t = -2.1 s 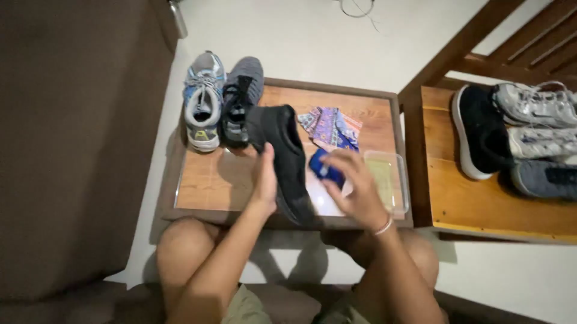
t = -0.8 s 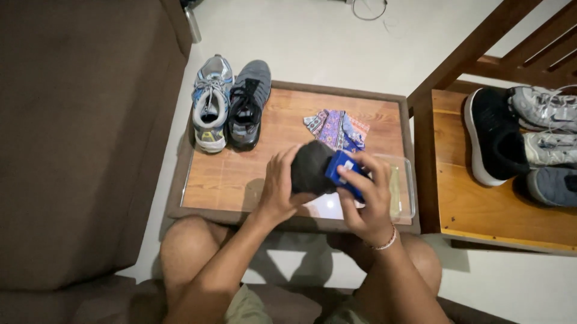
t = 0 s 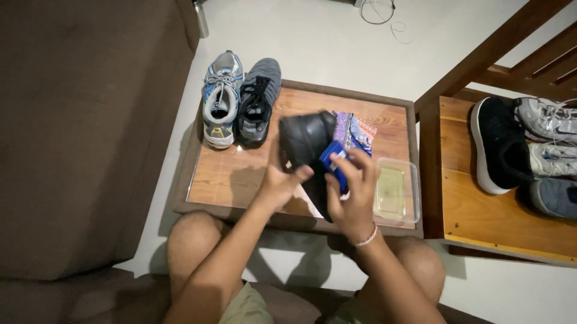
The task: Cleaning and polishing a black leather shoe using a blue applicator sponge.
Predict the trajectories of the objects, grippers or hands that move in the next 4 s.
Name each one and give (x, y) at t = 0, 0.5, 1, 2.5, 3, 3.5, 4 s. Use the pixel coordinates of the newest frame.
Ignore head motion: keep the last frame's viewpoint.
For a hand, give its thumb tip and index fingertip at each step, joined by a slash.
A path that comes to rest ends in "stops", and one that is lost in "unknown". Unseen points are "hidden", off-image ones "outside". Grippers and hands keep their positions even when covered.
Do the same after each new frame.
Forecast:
black leather shoe: (308, 151) (283, 140) (274, 137) (270, 149) (281, 155) (254, 145) (279, 154)
blue applicator sponge: (335, 164) (326, 177) (332, 176) (314, 192) (311, 191) (390, 167) (397, 172)
left hand: (314, 169)/(286, 129) (289, 153)/(254, 129) (275, 145)/(242, 128) (238, 121)/(254, 135) (251, 129)/(261, 132) (214, 115)/(231, 120) (242, 126)/(268, 122)
right hand: (329, 173)/(332, 156) (316, 185)/(316, 170) (324, 183)/(326, 167) (314, 205)/(306, 198) (311, 202)/(301, 196) (384, 175)/(392, 153) (390, 177)/(398, 163)

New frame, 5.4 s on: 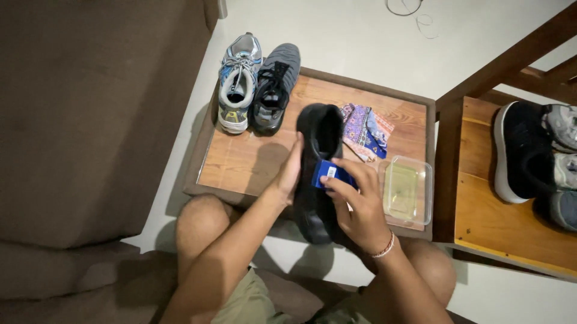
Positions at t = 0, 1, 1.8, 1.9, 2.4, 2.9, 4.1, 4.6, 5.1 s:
black leather shoe: (316, 169) (298, 149) (304, 156) (295, 141) (300, 147) (285, 138) (325, 154) (325, 153) (321, 148)
blue applicator sponge: (332, 176) (327, 185) (338, 164) (329, 181) (332, 176) (331, 193) (352, 146) (357, 148) (347, 153)
left hand: (301, 123)/(335, 152) (274, 111)/(306, 119) (291, 98)/(307, 130) (275, 94)/(300, 117) (282, 112)/(312, 121) (253, 107)/(285, 106) (308, 146)/(300, 129) (327, 166)/(309, 129) (318, 165)/(306, 132)
right hand: (331, 188)/(321, 178) (326, 198)/(319, 189) (335, 176)/(330, 161) (331, 196)/(322, 185) (331, 190)/(324, 177) (334, 206)/(324, 197) (342, 155)/(341, 143) (343, 155)/(359, 135) (334, 161)/(341, 145)

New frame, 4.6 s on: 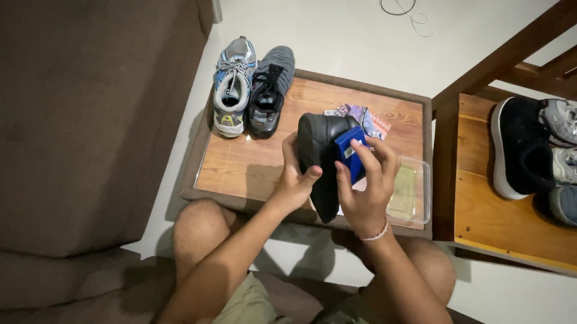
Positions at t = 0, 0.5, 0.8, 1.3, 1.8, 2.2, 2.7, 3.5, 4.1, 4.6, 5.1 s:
black leather shoe: (321, 157) (317, 153) (311, 145) (316, 151) (319, 159) (318, 155) (319, 168) (321, 160) (303, 141) (278, 131) (266, 126)
blue applicator sponge: (352, 153) (342, 158) (334, 165) (339, 156) (338, 154) (338, 160) (338, 165) (334, 174) (327, 181) (324, 186) (323, 184)
left hand: (323, 172)/(304, 133) (314, 170)/(302, 137) (301, 158)/(286, 125) (306, 162)/(294, 134) (302, 164)/(303, 137) (306, 157)/(304, 134) (308, 153)/(302, 139) (306, 151)/(300, 140) (288, 129)/(277, 124) (250, 120)/(252, 117) (230, 110)/(247, 103)
right hand: (339, 159)/(354, 140) (330, 166)/(336, 150) (326, 173)/(324, 163) (331, 165)/(327, 152) (333, 163)/(327, 152) (334, 168)/(325, 159) (333, 175)/(325, 165) (332, 185)/(323, 176) (325, 191)/(316, 184) (321, 197)/(314, 189) (328, 195)/(318, 186)

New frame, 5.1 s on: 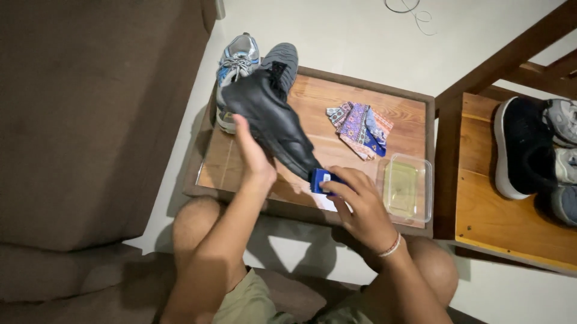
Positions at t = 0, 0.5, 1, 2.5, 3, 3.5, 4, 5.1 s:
black leather shoe: (270, 124) (299, 155) (305, 169) (321, 185) (324, 183) (313, 166) (301, 153) (326, 183)
blue applicator sponge: (326, 183) (415, 174) (341, 197) (361, 154) (348, 155) (330, 191) (329, 188) (350, 158)
left hand: (236, 108)/(252, 102) (282, 122)/(307, 126) (285, 127)/(310, 127) (310, 144)/(334, 134) (316, 135)/(339, 149) (308, 134)/(313, 145) (284, 129)/(291, 128) (319, 165)/(327, 156)
right hand: (331, 193)/(322, 184) (409, 183)/(420, 166) (337, 213)/(329, 195) (354, 166)/(356, 147) (342, 168)/(337, 152) (331, 205)/(318, 196) (325, 201)/(316, 193) (336, 172)/(339, 158)

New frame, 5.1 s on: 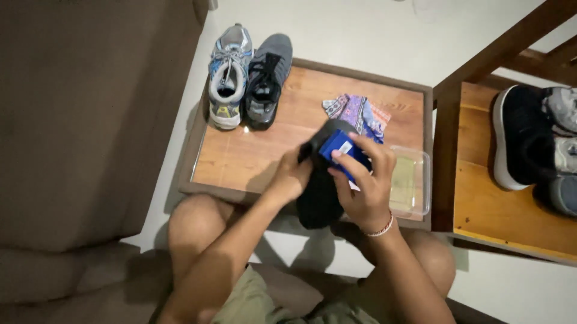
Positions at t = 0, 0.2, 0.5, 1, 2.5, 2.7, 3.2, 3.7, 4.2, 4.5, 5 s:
black leather shoe: (322, 176) (310, 149) (316, 153) (326, 166) (302, 149) (307, 155) (319, 151) (316, 161) (318, 174) (299, 155) (303, 164)
blue applicator sponge: (344, 151) (333, 163) (352, 154) (418, 166) (332, 179) (368, 158) (333, 177) (334, 164) (339, 153) (319, 179) (326, 169)
left hand: (314, 158)/(322, 148) (297, 142)/(307, 127) (306, 151)/(313, 122) (317, 160)/(318, 127) (304, 141)/(322, 125) (309, 146)/(327, 128) (303, 152)/(309, 123) (303, 142)/(311, 137) (315, 151)/(320, 144) (294, 134)/(290, 137) (299, 142)/(291, 143)
right hand: (330, 166)/(332, 151) (322, 176)/(325, 165) (340, 167)/(345, 154) (409, 172)/(425, 155) (329, 190)/(322, 177) (358, 167)/(361, 146) (331, 187)/(331, 175) (333, 175)/(326, 163) (336, 164)/(331, 148) (322, 189)/(309, 180) (325, 179)/(315, 165)

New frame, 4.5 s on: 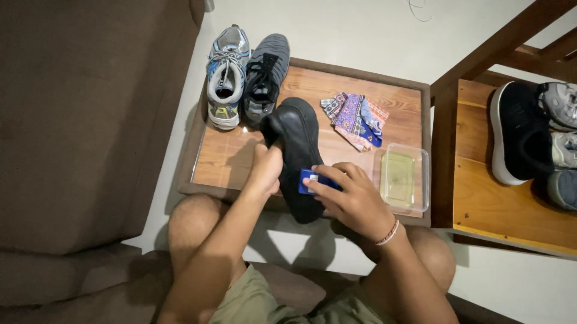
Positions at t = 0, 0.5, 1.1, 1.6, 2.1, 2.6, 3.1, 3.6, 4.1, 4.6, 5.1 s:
black leather shoe: (296, 157) (300, 166) (308, 172) (302, 163) (290, 152) (297, 156) (312, 155) (315, 161) (320, 165) (314, 160) (323, 161)
blue applicator sponge: (316, 182) (322, 171) (324, 147) (321, 159) (320, 173) (320, 176) (332, 175) (417, 155) (411, 160) (349, 176) (337, 163)
left hand: (291, 137)/(286, 140) (295, 145)/(288, 146) (304, 144)/(302, 149) (293, 140)/(283, 143) (275, 134)/(265, 135) (285, 130)/(279, 136) (296, 144)/(304, 140) (329, 188)/(337, 155) (304, 169)/(328, 153) (305, 162)/(301, 132) (327, 169)/(316, 133)
right hand: (319, 192)/(306, 182) (321, 182)/(312, 168) (323, 160)/(315, 146) (319, 169)/(311, 161) (321, 184)/(310, 176) (321, 185)/(310, 178) (333, 183)/(322, 177) (407, 158)/(424, 140) (402, 165)/(415, 148) (343, 189)/(342, 166) (333, 175)/(327, 159)

